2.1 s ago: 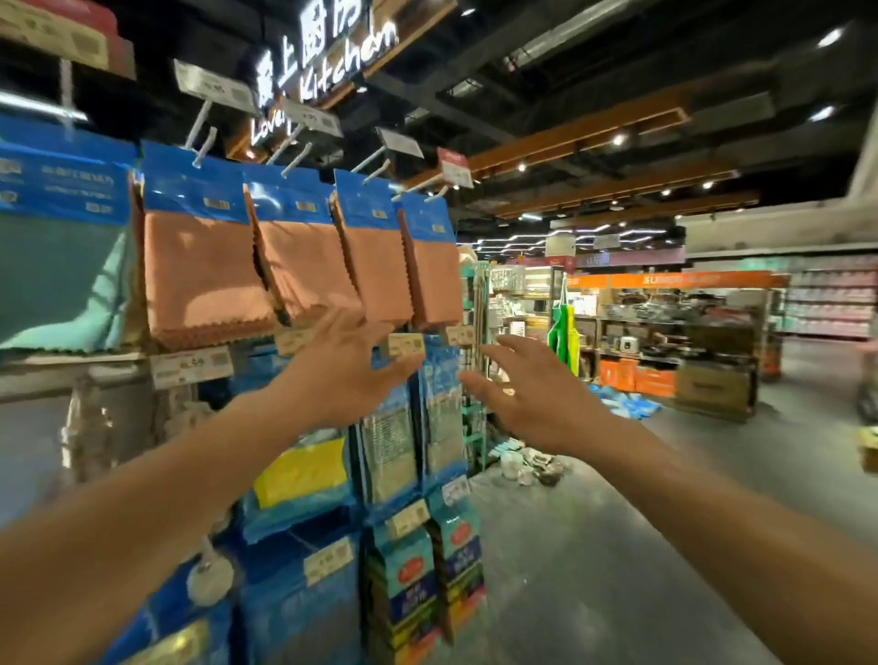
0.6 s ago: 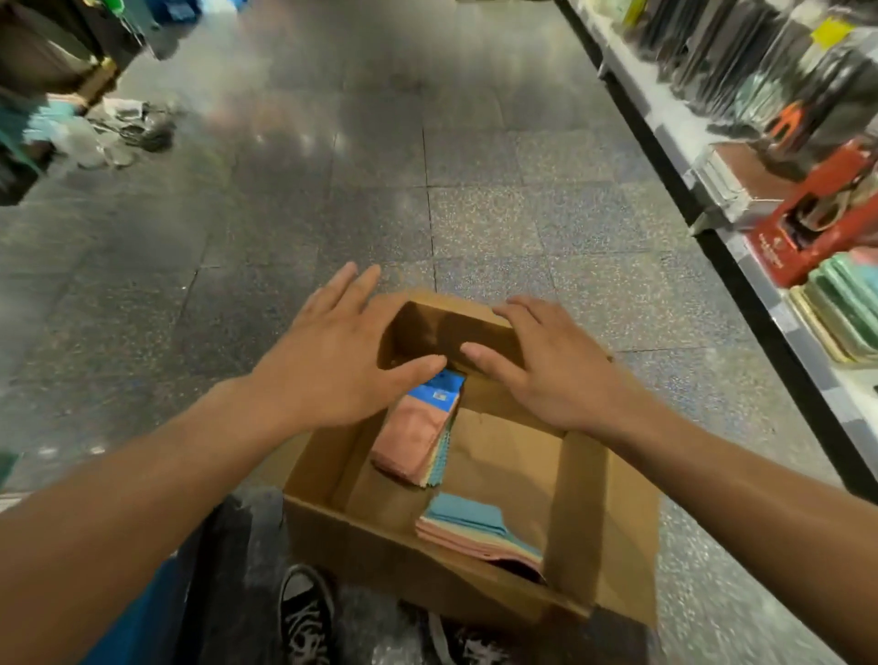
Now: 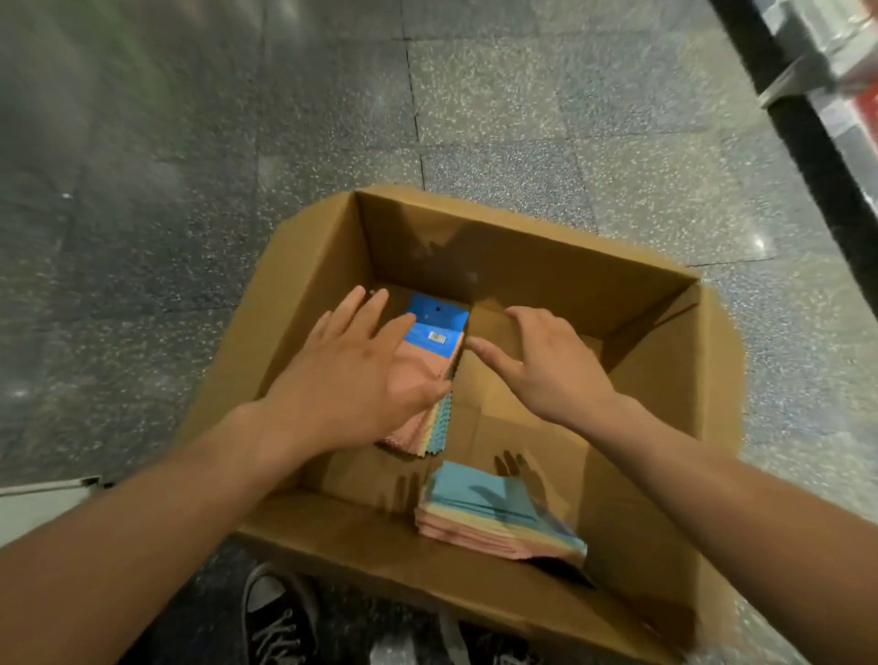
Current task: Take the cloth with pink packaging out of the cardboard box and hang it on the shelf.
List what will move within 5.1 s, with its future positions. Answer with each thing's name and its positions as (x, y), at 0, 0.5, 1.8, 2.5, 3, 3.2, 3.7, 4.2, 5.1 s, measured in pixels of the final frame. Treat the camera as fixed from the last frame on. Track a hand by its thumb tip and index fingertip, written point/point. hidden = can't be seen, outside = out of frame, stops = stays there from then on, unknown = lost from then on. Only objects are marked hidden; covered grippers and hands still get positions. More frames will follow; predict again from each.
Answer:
pink cloth pack with blue header: (428, 373) (428, 373) (444, 358) (627, 300) (708, 309) (703, 328) (652, 351) (667, 355) (681, 253)
pink cloth pack with blue header: (497, 514) (497, 514) (497, 514) (497, 514) (497, 514) (497, 514) (497, 514) (482, 491) (477, 384)
left hand: (455, 377)/(415, 302) (419, 368)/(397, 314) (404, 382)/(391, 325) (510, 428)/(481, 346) (601, 496)/(579, 421) (602, 520)/(586, 441) (566, 567)/(559, 498) (560, 519)/(551, 492) (433, 310)/(471, 338)
right hand: (472, 338)/(507, 313) (433, 334)/(470, 326) (459, 340)/(474, 338) (641, 308)/(657, 293) (713, 324)/(726, 313) (704, 347)/(724, 333) (659, 372)/(676, 356) (671, 377)/(687, 361) (699, 232)/(703, 210)

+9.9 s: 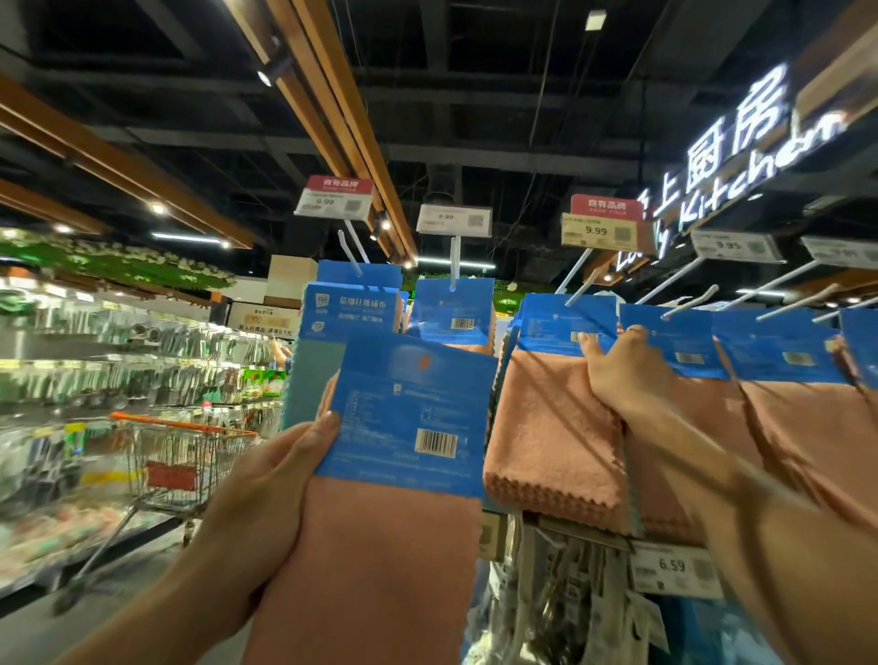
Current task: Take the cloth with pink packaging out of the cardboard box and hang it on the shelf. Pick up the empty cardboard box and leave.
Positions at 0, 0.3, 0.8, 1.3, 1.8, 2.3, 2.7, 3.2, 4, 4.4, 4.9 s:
pink cloth pack with blue header: (384, 521) (413, 522) (457, 444) (450, 373) (455, 367) (444, 381) (445, 382) (455, 393) hidden hidden hidden
left hand: (334, 406)/(374, 436) (350, 388)/(387, 422) (412, 335)/(410, 359) (429, 263)/(415, 299) (430, 262)/(409, 291) (425, 311)/(413, 333) (422, 329)/(413, 347) (474, 378)/(435, 369) unknown
right hand: (586, 331)/(626, 337) (577, 320)/(572, 367) (498, 329)/(503, 364) (497, 283)/(506, 305) (495, 280)/(500, 298) (489, 318)/(499, 329) (485, 313)/(503, 341) (559, 361)/(579, 420) unknown

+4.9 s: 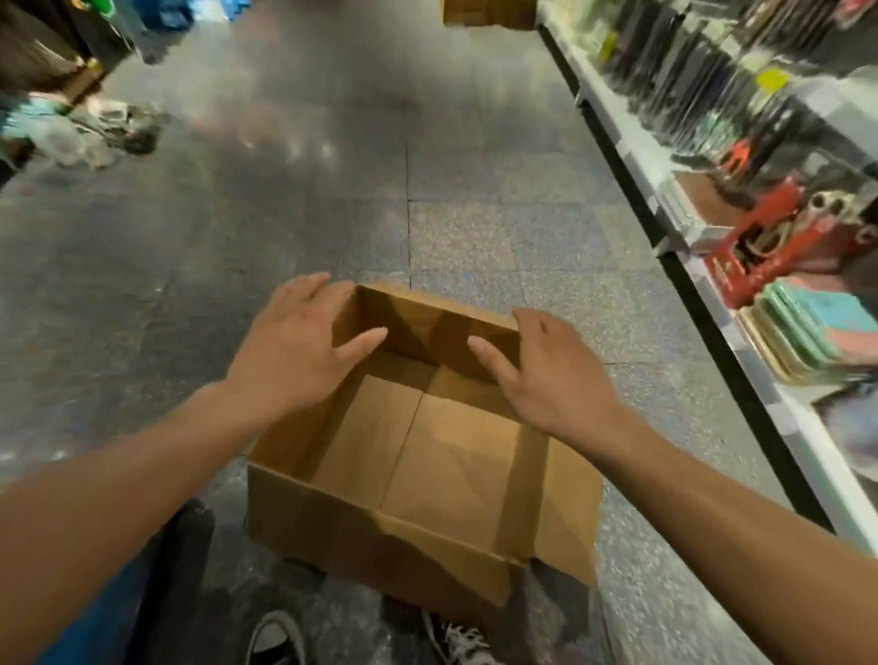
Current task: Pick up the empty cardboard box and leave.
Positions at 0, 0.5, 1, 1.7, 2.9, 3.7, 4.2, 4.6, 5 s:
open cardboard box: (425, 459) (425, 459) (409, 409) (394, 328) hidden outside outside outside outside
left hand: (386, 326)/(347, 280) (391, 386)/(371, 352) (312, 385)/(295, 342) (267, 343)/(260, 337) outside outside outside outside outside
right hand: (477, 334)/(516, 314) (510, 420)/(550, 407) (535, 459)/(561, 453) (556, 387)/(566, 382) outside outside outside outside outside

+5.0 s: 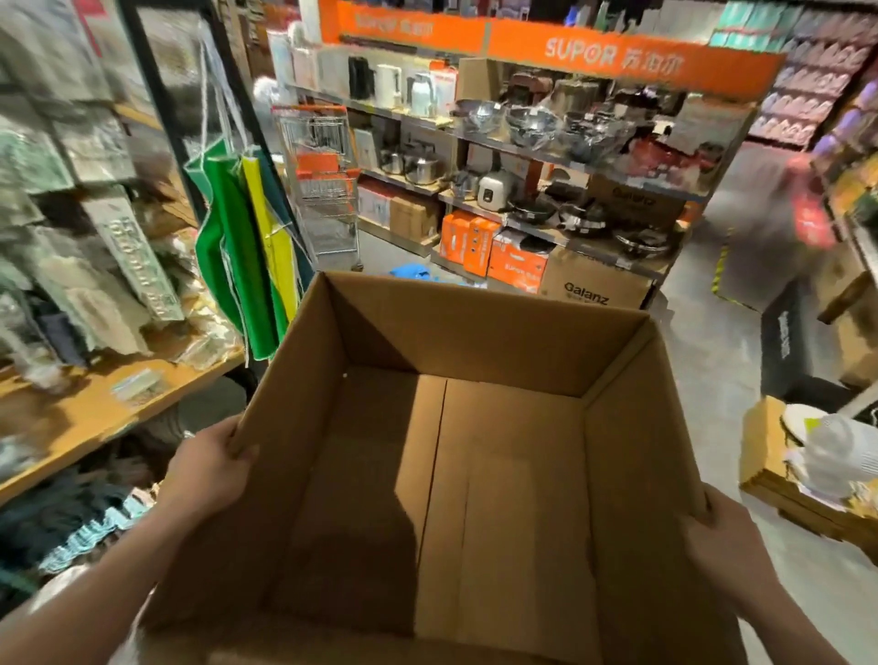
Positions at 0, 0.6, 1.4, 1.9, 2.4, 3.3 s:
open cardboard box: (446, 494) (516, 316) (492, 229) (525, 253) (592, 346) (534, 538)
left hand: (255, 443)/(264, 420) (379, 300)/(372, 295) (427, 246)/(413, 240) (566, 321)/(552, 326) (725, 433)/(721, 443) (617, 599)/(619, 607)
right hand: (678, 500)/(670, 489) (644, 298)/(635, 294) (560, 199)/(558, 197) (499, 206)/(496, 206) (511, 284)/(504, 286) (467, 479)/(464, 485)

